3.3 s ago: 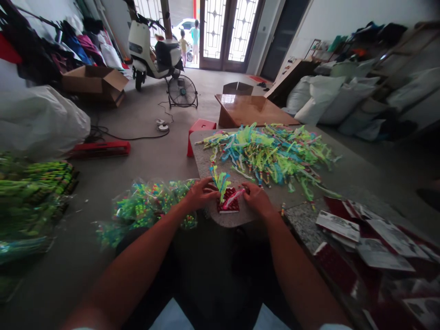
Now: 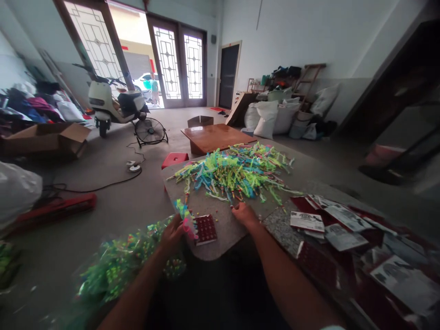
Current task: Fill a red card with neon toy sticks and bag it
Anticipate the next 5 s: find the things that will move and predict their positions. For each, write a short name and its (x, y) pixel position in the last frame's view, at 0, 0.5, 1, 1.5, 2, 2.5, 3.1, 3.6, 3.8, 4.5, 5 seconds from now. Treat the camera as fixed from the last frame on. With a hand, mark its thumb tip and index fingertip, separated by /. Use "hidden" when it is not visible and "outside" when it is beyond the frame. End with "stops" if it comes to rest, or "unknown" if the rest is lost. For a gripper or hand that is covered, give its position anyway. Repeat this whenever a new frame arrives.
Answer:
blue toy stick: (231, 194) (225, 197) (207, 204) (202, 203) (203, 201) (203, 202) (197, 215) (196, 216) hidden hidden hidden
pale green toy stick: (217, 196) (217, 196) (217, 196) (217, 196) (217, 196) (217, 196) (217, 196) (217, 196) (214, 195) (211, 204) (211, 204)
neon green toy stick: hidden hidden hidden hidden hidden hidden hidden hidden hidden (234, 185) (231, 194)
right hand: (232, 209)/(234, 213) (214, 216)/(213, 219) (202, 217)/(203, 223) (199, 219)/(200, 220) (200, 216)/(202, 219) (199, 218)/(201, 221) (200, 221)/(200, 221) (203, 218)/(200, 219) (218, 200)/(216, 199) (232, 194)/(234, 195) (231, 209)/(233, 210)

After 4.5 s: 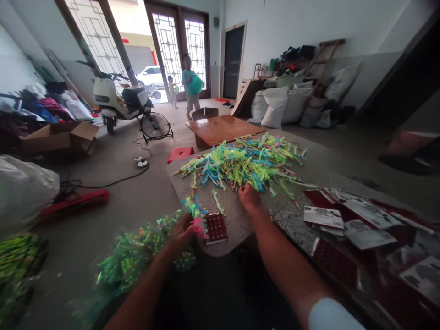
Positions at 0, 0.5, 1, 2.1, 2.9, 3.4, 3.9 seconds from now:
neon green toy stick: (243, 180) (240, 189) (228, 198) (204, 209) (201, 208) hidden hidden
neon green toy stick: hidden hidden hidden hidden (233, 186) (207, 208) (209, 192)
right hand: (240, 188)/(243, 189) (240, 204)/(242, 205) (215, 214)/(217, 220) (209, 220)/(211, 220) (233, 198)/(234, 207) (213, 215)/(216, 220) (218, 210)/(221, 212)

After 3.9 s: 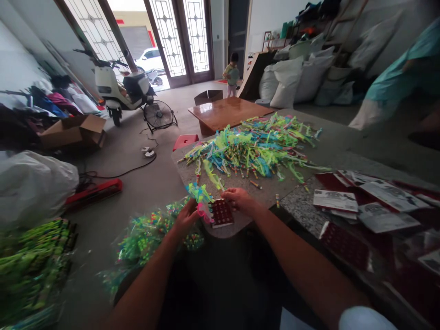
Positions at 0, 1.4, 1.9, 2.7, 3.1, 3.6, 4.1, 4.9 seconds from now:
neon green toy stick: (212, 178) (210, 193) (208, 194) hidden hidden hidden hidden hidden
neon green toy stick: hidden hidden hidden (248, 175) (243, 176) (242, 185) (247, 177) (235, 184)
right hand: (221, 195)/(224, 197) (217, 202)/(217, 201) (264, 170)/(270, 168) (250, 174)/(251, 177) (250, 169)/(244, 169) (253, 182)/(247, 179) (266, 175)/(262, 176) (222, 203)/(222, 207)

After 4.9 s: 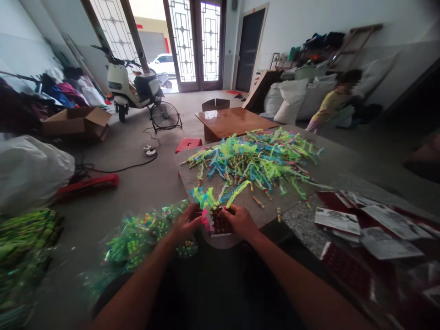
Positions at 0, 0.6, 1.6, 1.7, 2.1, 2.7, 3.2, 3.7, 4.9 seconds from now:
neon green toy stick: (237, 192) (229, 196) (210, 204) (210, 204) (210, 202) hidden hidden hidden hidden
blue toy stick: (228, 196) (228, 196) (228, 196) (228, 196) (231, 191) (245, 190) (234, 193) (217, 200) hidden
left hand: (205, 218)/(209, 207) (205, 217)/(209, 208) (205, 217)/(203, 216) (205, 217)/(202, 216) (204, 217)/(206, 210) stops
right hand: (222, 211)/(222, 215) (217, 214)/(221, 219) (218, 219)/(217, 219) (218, 218)/(217, 218) (247, 183)/(244, 183) (242, 196)/(241, 196) (221, 209)/(224, 209) (219, 211)/(221, 210) (246, 189)/(250, 192)

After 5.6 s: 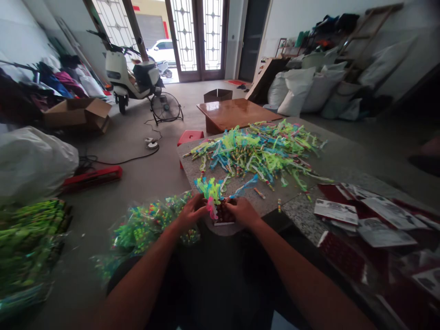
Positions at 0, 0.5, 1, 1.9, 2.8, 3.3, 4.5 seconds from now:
blue toy stick: (244, 187) (226, 196) (221, 196) (219, 196) (220, 189) (220, 191) (214, 194)

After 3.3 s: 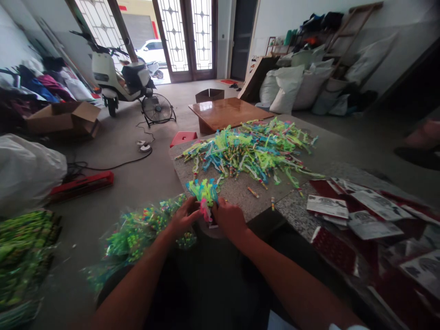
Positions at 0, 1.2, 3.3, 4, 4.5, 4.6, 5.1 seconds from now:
red card with holes: (213, 217) (215, 216) (218, 216) (217, 213) (217, 208) stops
pink toy stick: (205, 210) hidden (195, 214) (206, 213) stops
neon green toy stick: hidden hidden (224, 177) (232, 192) (213, 217) (213, 209) (211, 201)
right hand: (217, 208)/(216, 210) (221, 206)/(219, 206) (221, 199)/(221, 201) (220, 209)/(221, 213) (217, 219)/(216, 217) (217, 216)/(218, 218) (217, 214)/(218, 216)

